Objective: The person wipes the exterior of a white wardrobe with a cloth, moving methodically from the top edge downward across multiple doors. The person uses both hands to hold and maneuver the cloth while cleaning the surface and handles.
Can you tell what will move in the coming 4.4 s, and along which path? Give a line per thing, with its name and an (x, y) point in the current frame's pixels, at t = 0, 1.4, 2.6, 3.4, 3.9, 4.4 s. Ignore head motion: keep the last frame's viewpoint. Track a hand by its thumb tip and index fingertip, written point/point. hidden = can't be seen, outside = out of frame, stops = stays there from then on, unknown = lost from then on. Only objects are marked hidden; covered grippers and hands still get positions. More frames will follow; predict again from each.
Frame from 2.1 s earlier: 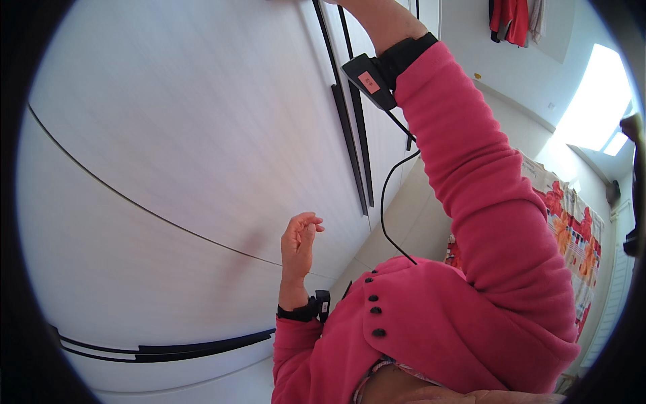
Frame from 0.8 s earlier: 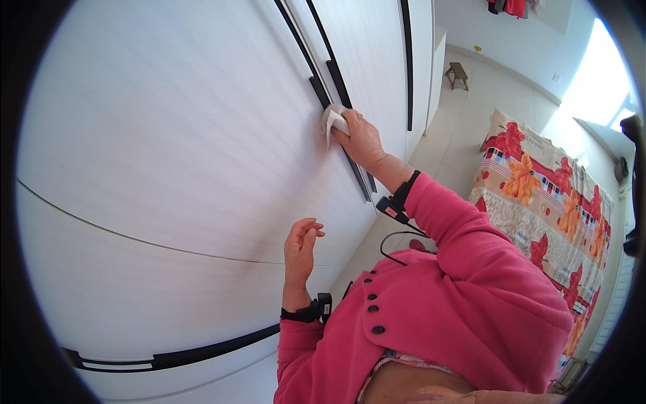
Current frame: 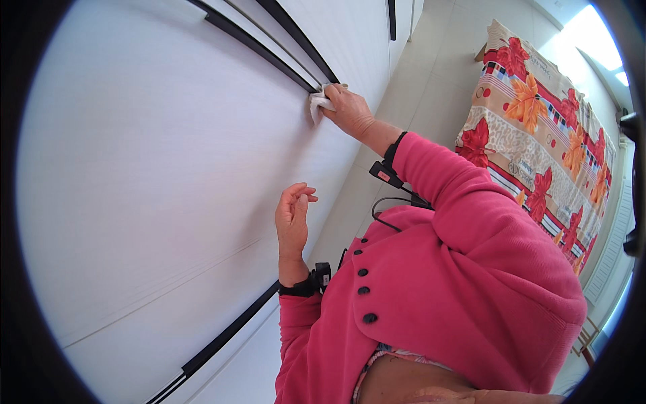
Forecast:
off-white cleaning cloth: (320, 105) (284, 87) (171, 64) (266, 95) (48, 164) (53, 176)
left hand: (303, 195)/(306, 185) (310, 190)/(313, 181) (247, 158)/(248, 138) (301, 136)/(276, 106) (118, 184)/(63, 183) (107, 191)/(55, 197)
right hand: (324, 109)/(328, 99) (290, 94)/(297, 83) (199, 75)/(149, 49) (268, 129)/(260, 90) (101, 194)/(52, 178) (98, 170)/(52, 171)

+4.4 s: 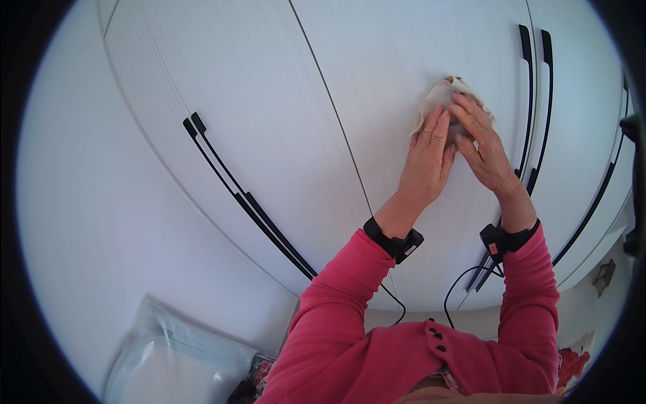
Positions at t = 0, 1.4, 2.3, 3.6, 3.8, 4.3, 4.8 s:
off-white cleaning cloth: (450, 106) (198, 59) outside outside outside (200, 34) (190, 40)
left hand: (449, 147)/(445, 111) (212, 92)/(197, 74) (231, 81)/(207, 68) (245, 81)/(222, 64) (244, 81)/(221, 65) (210, 96)/(193, 79) (196, 73)/(189, 59)
right hand: (458, 140)/(452, 105) (204, 73)/(194, 62) outside outside outside (205, 47)/(197, 31) (199, 58)/(188, 42)

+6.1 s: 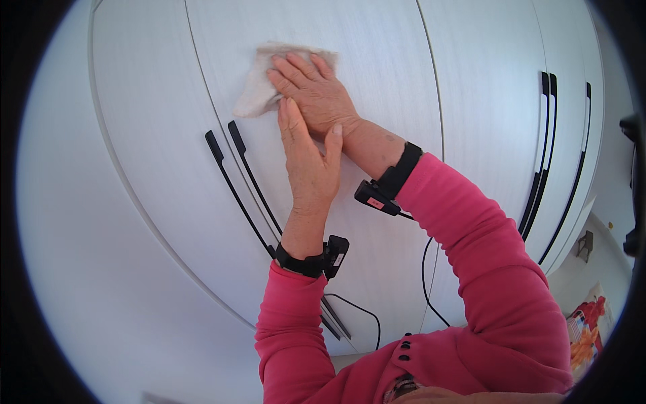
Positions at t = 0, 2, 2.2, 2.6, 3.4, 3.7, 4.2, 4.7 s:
off-white cleaning cloth: (281, 75) (387, 100) (308, 137) (303, 220) (314, 226) (345, 148) (347, 151) (298, 193)
left hand: (338, 129)/(292, 100) (427, 168)/(394, 127) (362, 192)/(319, 162) (349, 257)/(315, 241) (327, 260)/(316, 247) (306, 234)/(294, 225) (332, 224)/(294, 207) (344, 256)/(324, 236)
right hand: (286, 102)/(273, 74) (382, 123)/(385, 89) (315, 160)/(301, 130) (315, 238)/(296, 224) (332, 238)/(312, 228) (353, 171)/(336, 152) (352, 177)/(335, 157) (303, 206)/(291, 202)

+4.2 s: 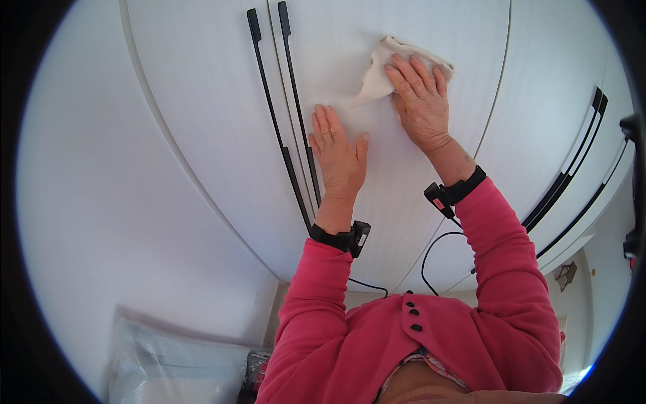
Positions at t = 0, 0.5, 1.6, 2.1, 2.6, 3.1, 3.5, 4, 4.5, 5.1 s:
off-white cleaning cloth: (402, 67) (337, 94) (371, 100) (371, 114) (428, 39) (373, 90) (395, 95) (390, 116) (393, 122) (394, 136)
left hand: (363, 136)/(328, 108) (363, 174)/(349, 147) (366, 190)/(367, 175) (366, 193)/(367, 179) (367, 195)/(371, 186) (367, 200)/(370, 190) (365, 201)/(367, 191) (368, 204)/(371, 194) (369, 205)/(371, 196) (371, 206)/(375, 199)
right hand: (398, 94)/(388, 68) (338, 109)/(327, 101) (376, 108)/(367, 101) (373, 123)/(363, 117) (426, 47)/(422, 32) (370, 110)/(360, 106) (395, 118)/(381, 110) (392, 131)/(378, 123) (402, 137)/(385, 127) (396, 159)/(379, 151)

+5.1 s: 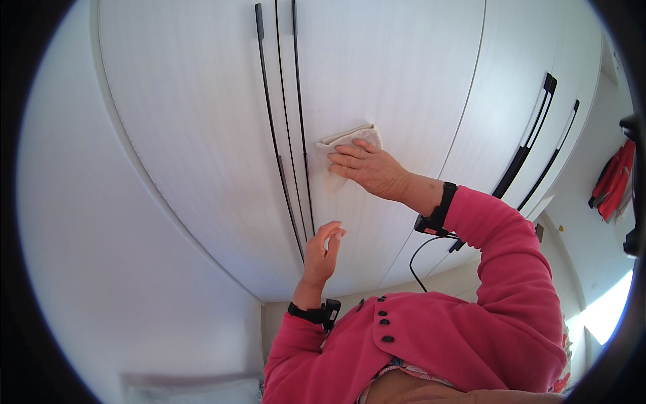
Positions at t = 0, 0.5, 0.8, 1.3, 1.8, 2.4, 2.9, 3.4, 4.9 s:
off-white cleaning cloth: (348, 147) (383, 40) (468, 55) (516, 123) (511, 120) (376, 106) (304, 169) (460, 132) (341, 182)
left hand: (337, 234)/(339, 224) (341, 233)/(345, 224) (362, 222)/(369, 212) (451, 203)/(459, 197) (455, 204)/(461, 196) (355, 201)/(346, 173) (325, 197)/(295, 178) (470, 164)/(464, 131) (351, 214)/(334, 182)
right hand: (355, 173)/(333, 168) (364, 67)/(367, 36) (444, 66)/(458, 41) (509, 120)/(520, 111) (506, 119)/(516, 110) (360, 133)/(359, 104) (302, 202)/(292, 179) (437, 154)/(447, 133) (328, 210)/(327, 188)

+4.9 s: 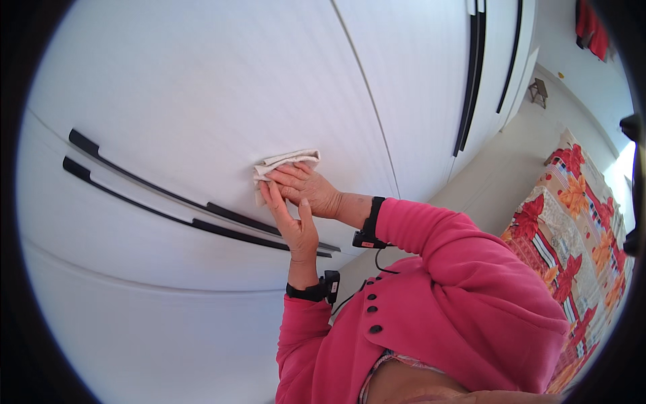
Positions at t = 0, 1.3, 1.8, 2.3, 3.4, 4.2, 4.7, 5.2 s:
off-white cleaning cloth: (281, 170) (411, 96) (455, 88) (401, 127) (286, 214) (310, 231) (231, 192) (220, 180)
left hand: (304, 197)/(270, 178) (432, 122)/(406, 97) (470, 107)/(458, 85) (417, 156)/(407, 136) (297, 223)/(295, 214) (314, 238)/(315, 229) (265, 218)/(241, 198) (250, 197)/(222, 183)
right hand: (289, 197)/(273, 183) (404, 119)/(401, 104) (453, 90)/(451, 87) (394, 144)/(400, 127) (300, 220)/(289, 218) (311, 241)/(302, 239) (255, 207)/(232, 203) (231, 201)/(210, 196)

